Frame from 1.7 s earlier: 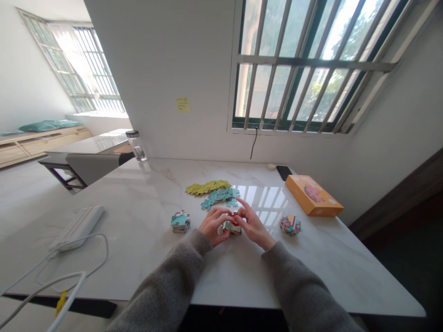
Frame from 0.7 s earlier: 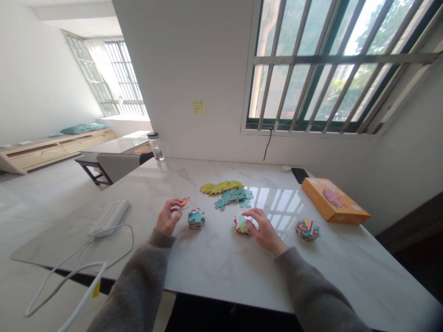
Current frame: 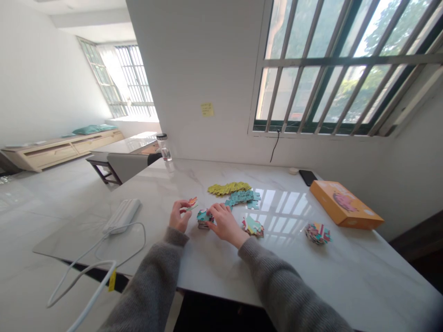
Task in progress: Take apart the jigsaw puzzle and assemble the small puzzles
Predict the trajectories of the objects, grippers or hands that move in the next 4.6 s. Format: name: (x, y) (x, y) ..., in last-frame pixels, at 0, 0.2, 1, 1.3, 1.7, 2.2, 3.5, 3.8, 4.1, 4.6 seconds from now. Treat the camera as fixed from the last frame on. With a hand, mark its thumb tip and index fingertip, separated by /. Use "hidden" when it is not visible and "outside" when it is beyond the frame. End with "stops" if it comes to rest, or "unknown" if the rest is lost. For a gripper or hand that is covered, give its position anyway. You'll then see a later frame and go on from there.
orange and red puzzle piece: (192, 202) (192, 201) (193, 201) (193, 201) (195, 202) (208, 213) stops
teal puzzle piece: (204, 216) (204, 216) (205, 218) (206, 218) (232, 207) (252, 222) (322, 232) (328, 233) stops
left hand: (190, 211)/(189, 207) (190, 211)/(189, 206) (190, 211)/(190, 207) (191, 210)/(190, 206) (192, 213)/(193, 207) (200, 224)/(205, 219) (203, 220)/(206, 218) (230, 232)/(234, 233) (248, 234)/(254, 221) (246, 231)/(251, 224)
right hand: (206, 222)/(207, 215) (210, 220)/(207, 212) (209, 224)/(207, 216) (211, 225)/(208, 216) (239, 219)/(234, 208) (256, 231)/(251, 220) (327, 238)/(322, 232) (300, 235)/(294, 232) (257, 232)/(254, 229) (261, 230)/(256, 229)

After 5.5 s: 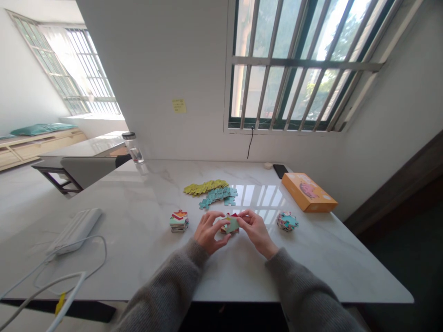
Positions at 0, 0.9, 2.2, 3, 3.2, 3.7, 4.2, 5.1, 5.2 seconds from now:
pale green puzzle piece with red corner: (231, 224) (177, 216) (179, 217) (179, 217) (179, 217) (179, 217) (179, 217) hidden hidden
pale green and yellow puzzle piece: hidden (228, 224) (228, 224) (231, 223) (230, 219) (231, 223) (231, 225) (180, 217) (179, 217)
left hand: (227, 233)/(230, 224) (171, 222)/(173, 218) (221, 231)/(227, 223) (224, 230)/(226, 224) (228, 231)/(226, 223) (229, 234)/(230, 227) (223, 239)/(232, 232) (170, 223)/(174, 218) (171, 223)/(175, 219)
right hand: (237, 218)/(238, 219) (237, 223)/(232, 223) (235, 231)/(232, 223) (235, 229)/(232, 217) (236, 223)/(235, 212) (235, 222)/(235, 205) (235, 224)/(234, 206) (233, 229)/(229, 226) (233, 230)/(229, 227)

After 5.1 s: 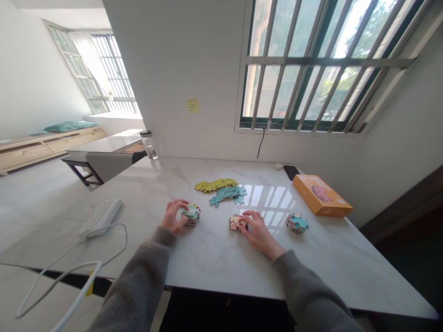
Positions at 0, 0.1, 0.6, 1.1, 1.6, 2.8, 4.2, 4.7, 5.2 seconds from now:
yellow and pink puzzle piece: (235, 221) (235, 221) (235, 221) (238, 219) (238, 226) (196, 209) (192, 211) stops
left hand: (183, 217)/(187, 213) (183, 217)/(187, 213) (222, 229)/(228, 220) (230, 228)/(232, 222) (234, 236)/(241, 226) (187, 216)/(190, 211) (233, 231)/(240, 224) (237, 231)/(238, 223) (239, 233)/(244, 227)
right hand: (243, 227)/(239, 223) (242, 228)/(239, 224) (240, 230)/(240, 216) (243, 225)/(242, 209) (243, 223)/(243, 206) (247, 220)/(244, 209) (247, 233)/(241, 221) (245, 227)/(244, 210) (247, 221)/(247, 205)

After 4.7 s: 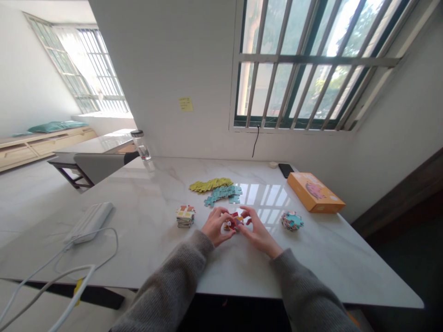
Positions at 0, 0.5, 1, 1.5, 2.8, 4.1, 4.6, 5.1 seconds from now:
dark red multicolored puzzle piece: (236, 219) (237, 223) (235, 222) (213, 218) (186, 211) (186, 211) (186, 211) hidden
magenta patterned puzzle piece: hidden hidden hidden (234, 221) (237, 222) (237, 224) (236, 226) (207, 213)
left hand: (233, 231)/(233, 223) (234, 233)/(239, 227) (230, 234)/(238, 227) (209, 230)/(216, 224) (227, 231)/(233, 220) (234, 235)/(238, 226) (230, 235)/(239, 227) (200, 222)/(205, 216)

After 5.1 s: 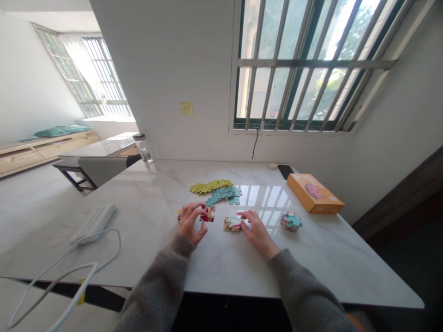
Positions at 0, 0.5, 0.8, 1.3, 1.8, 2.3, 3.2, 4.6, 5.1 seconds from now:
magenta patterned puzzle piece: (207, 214) (184, 211) (186, 212) (186, 212) (186, 212) (186, 212) (186, 212) hidden hidden
mint puzzle piece with red edge: (234, 220) (234, 220) (234, 220) (235, 222) (234, 223) (233, 225) (228, 225) (186, 211) (186, 211)
left hand: (200, 223)/(205, 216) (180, 218)/(183, 210) (181, 218)/(185, 211) (226, 234)/(234, 225) (227, 234)/(228, 228) (231, 236)/(232, 229) (220, 231)/(225, 221) (226, 233)/(232, 221) (230, 230)/(230, 222)
right hand: (243, 222)/(237, 215) (239, 227)/(233, 223) (239, 228)/(235, 221) (239, 232)/(233, 216) (238, 224)/(237, 210) (237, 226)/(237, 208) (244, 220)/(240, 209) (241, 231)/(236, 218) (240, 224)/(239, 208)

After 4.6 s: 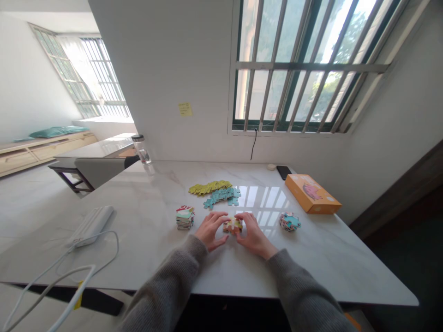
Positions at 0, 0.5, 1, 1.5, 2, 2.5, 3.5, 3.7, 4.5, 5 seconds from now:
yellow and brown puzzle piece: (233, 224) (233, 221) (233, 226) (233, 229) (216, 221) (185, 211) (187, 213) (187, 213) (183, 213) (181, 213)
left hand: (225, 234)/(231, 222) (229, 231)/(229, 223) (229, 236)/(233, 228) (226, 238)/(234, 231) (206, 229)/(211, 224) (178, 218)/(181, 213) (197, 221)/(195, 211) (192, 219)/(193, 203) (177, 200)/(186, 206) (179, 201)/(184, 206)
right hand: (240, 232)/(235, 219) (239, 225)/(238, 209) (237, 225)/(237, 208) (237, 226)/(238, 206) (242, 221)/(240, 207) (237, 230)/(233, 226) (237, 228)/(233, 219) (237, 223)/(234, 213) unknown

